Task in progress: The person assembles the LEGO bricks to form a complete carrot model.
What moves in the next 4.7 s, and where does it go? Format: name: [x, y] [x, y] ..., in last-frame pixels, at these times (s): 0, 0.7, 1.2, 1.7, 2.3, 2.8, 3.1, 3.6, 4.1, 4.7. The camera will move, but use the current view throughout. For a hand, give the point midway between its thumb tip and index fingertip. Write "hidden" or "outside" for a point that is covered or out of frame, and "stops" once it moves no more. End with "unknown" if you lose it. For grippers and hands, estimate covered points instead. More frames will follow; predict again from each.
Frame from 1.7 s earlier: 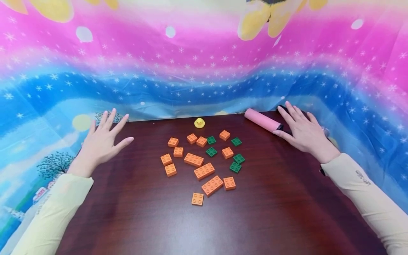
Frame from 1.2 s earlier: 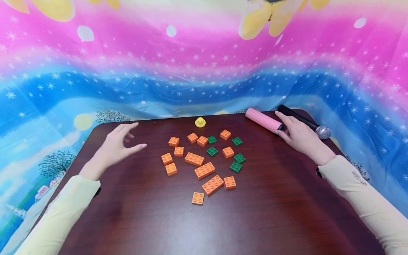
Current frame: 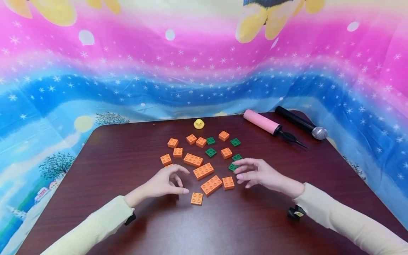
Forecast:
small square orange brick: [197, 198] [197, 198] [197, 198] [197, 198] [197, 197] [196, 196] [200, 193] [212, 190] [213, 193] [212, 194]
long orange brick: [211, 185] [211, 185] [211, 185] [211, 185] [210, 185] [213, 184] [218, 182] [223, 181] [215, 185] [214, 187]
left hand: [185, 182] [193, 196] [194, 197] [193, 197] [193, 198] [193, 196] [196, 193] [208, 189] [204, 187] [203, 189]
right hand: [232, 169] [218, 183] [213, 175] [210, 178] [211, 182] [214, 183] [220, 181] [225, 181] [218, 185] [216, 187]

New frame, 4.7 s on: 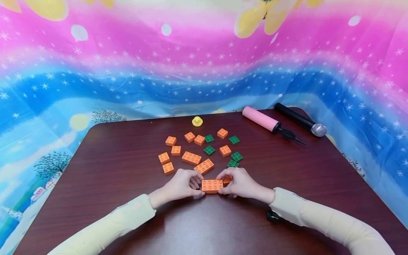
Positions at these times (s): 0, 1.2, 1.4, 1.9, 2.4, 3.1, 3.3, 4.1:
long orange brick: [204, 166] [204, 166] [204, 166] [204, 166] [204, 166] [204, 167] [204, 167] [216, 157]
right hand: [214, 186] [212, 186] [212, 186] [214, 174] [209, 159] [204, 163] [204, 163] [217, 154]

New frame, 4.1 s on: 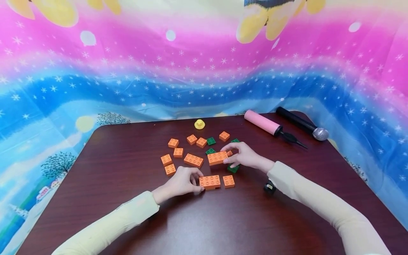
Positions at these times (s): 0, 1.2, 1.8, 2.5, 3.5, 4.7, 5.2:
long orange brick: [217, 158] [218, 173] [217, 167] [219, 171] stops
right hand: [219, 156] [220, 169] [219, 166] [220, 169] [220, 173] stops

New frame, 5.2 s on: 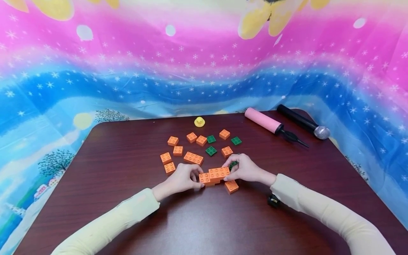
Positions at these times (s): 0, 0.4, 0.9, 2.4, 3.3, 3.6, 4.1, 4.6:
long orange brick: [194, 159] [194, 159] [194, 159] [194, 159] [193, 158] [194, 163] [195, 172] [198, 174]
left hand: [201, 180] [200, 180] [200, 181] [188, 155] [187, 159] [188, 165] [189, 173] [191, 176]
right hand: [220, 173] [216, 173] [209, 176] stops

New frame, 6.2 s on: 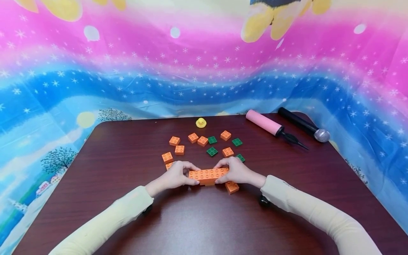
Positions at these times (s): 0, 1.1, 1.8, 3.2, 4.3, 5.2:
small square orange brick: [169, 166] [169, 166] [172, 168] [187, 166] [194, 173] [195, 172]
left hand: [197, 176] [172, 165] [172, 167] [186, 165] [193, 174] [194, 174]

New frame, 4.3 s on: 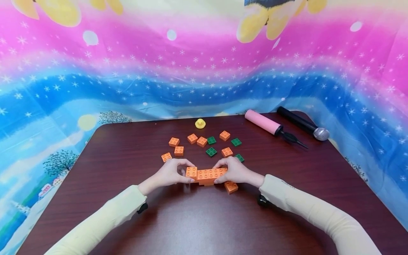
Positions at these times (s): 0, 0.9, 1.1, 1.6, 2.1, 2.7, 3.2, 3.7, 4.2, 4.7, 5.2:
small square orange brick: [231, 187] [231, 187] [231, 187] [231, 187] [231, 187] [231, 187] [230, 185] [234, 188] [232, 171] [222, 168] [223, 168]
right hand: [209, 175] [209, 175] [209, 175] [209, 175] [209, 175] [225, 176] [226, 183] [229, 184] [227, 169] [217, 168] [217, 169]

